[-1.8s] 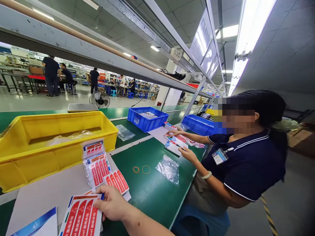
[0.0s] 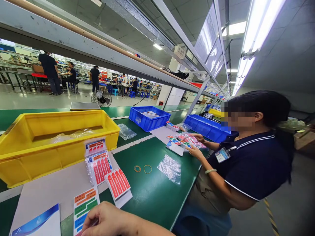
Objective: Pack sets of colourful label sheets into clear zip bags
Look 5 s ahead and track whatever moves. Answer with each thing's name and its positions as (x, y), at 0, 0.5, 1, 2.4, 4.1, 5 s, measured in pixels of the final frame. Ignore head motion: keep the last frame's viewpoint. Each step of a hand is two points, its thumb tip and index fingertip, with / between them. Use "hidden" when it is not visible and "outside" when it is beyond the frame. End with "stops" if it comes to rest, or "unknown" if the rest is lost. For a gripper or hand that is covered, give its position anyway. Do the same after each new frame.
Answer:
bundle of bagged label sets: hidden hidden outside outside (99, 165) hidden
stack of bagged label sets: (99, 164) (99, 164) (99, 164) (99, 164) (99, 164) (97, 154)

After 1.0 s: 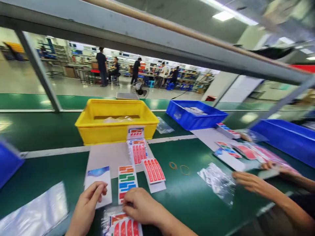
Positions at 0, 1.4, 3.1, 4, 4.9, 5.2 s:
bundle of bagged label sets: (111, 224) outside (138, 148) hidden hidden hidden
stack of bagged label sets: (137, 148) (137, 148) (137, 148) (136, 138) stops
left hand: (104, 187)/(107, 188) outside (135, 148)/(133, 145) (135, 141)/(131, 133) (136, 136)/(130, 127) (134, 132)/(131, 128)
right hand: (125, 209)/(124, 211) outside (144, 153)/(141, 147) (140, 146)/(139, 136) (141, 135)/(141, 127) (140, 133)/(139, 127)

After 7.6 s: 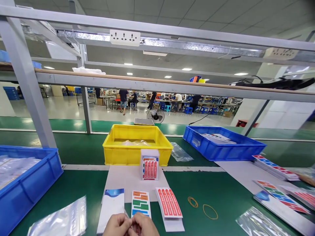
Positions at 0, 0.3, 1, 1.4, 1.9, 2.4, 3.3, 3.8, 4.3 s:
stack of bagged label sets: (150, 166) (150, 166) (150, 166) (150, 166) (150, 166) (148, 167) (141, 172) stops
clear zip bag: (128, 218) (127, 218) outside outside hidden hidden hidden hidden outside
white and blue booklet: (112, 206) (112, 206) (112, 206) (112, 206) (112, 206) (112, 206) (111, 211) (121, 228) outside
multicolour label sheet: (141, 204) (141, 204) (141, 204) (141, 204) (141, 204) (141, 204) (141, 204) (141, 212) (141, 199)
right hand: (132, 230)/(131, 231) (135, 223)/(137, 233) outside (142, 232)/(133, 219) (146, 211)/(142, 206) unknown

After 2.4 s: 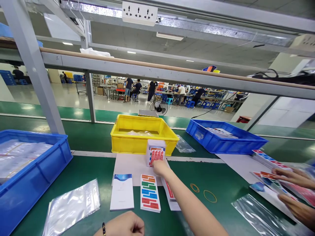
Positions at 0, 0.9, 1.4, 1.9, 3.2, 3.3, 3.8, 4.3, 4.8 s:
clear zip bag: hidden hidden hidden (167, 235) (167, 235) (167, 235) (167, 235) outside outside
white and blue booklet: (122, 191) (122, 192) (132, 207) (147, 226) (133, 210) (133, 210) hidden hidden hidden
multicolour label sheet: (150, 193) (150, 193) (149, 194) (148, 184) (145, 227) (145, 227) (139, 233) (139, 207) (161, 167)
red label sheet: (170, 191) (170, 191) (170, 191) (170, 191) (173, 187) (173, 187) (152, 214) (142, 233) (153, 182)

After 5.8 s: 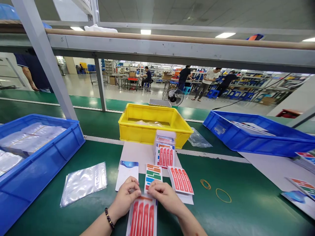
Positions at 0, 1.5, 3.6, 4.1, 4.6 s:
clear zip bag: hidden hidden (140, 189) (142, 195) (143, 202)
left hand: (143, 191)/(140, 196) (126, 190)/(127, 193) (136, 199)/(137, 204) (140, 202)/(143, 196) (134, 209)/(135, 209)

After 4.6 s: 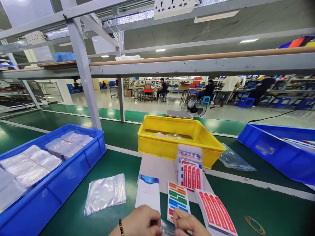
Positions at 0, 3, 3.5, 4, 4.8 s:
clear zip bag: (167, 228) outside outside outside hidden
white and blue booklet: (148, 193) hidden hidden (156, 194) (164, 213)
multicolour label sheet: (178, 201) hidden hidden (168, 214) (172, 232)
red label sheet: (216, 211) (218, 203) (219, 204) (220, 203) (218, 205)

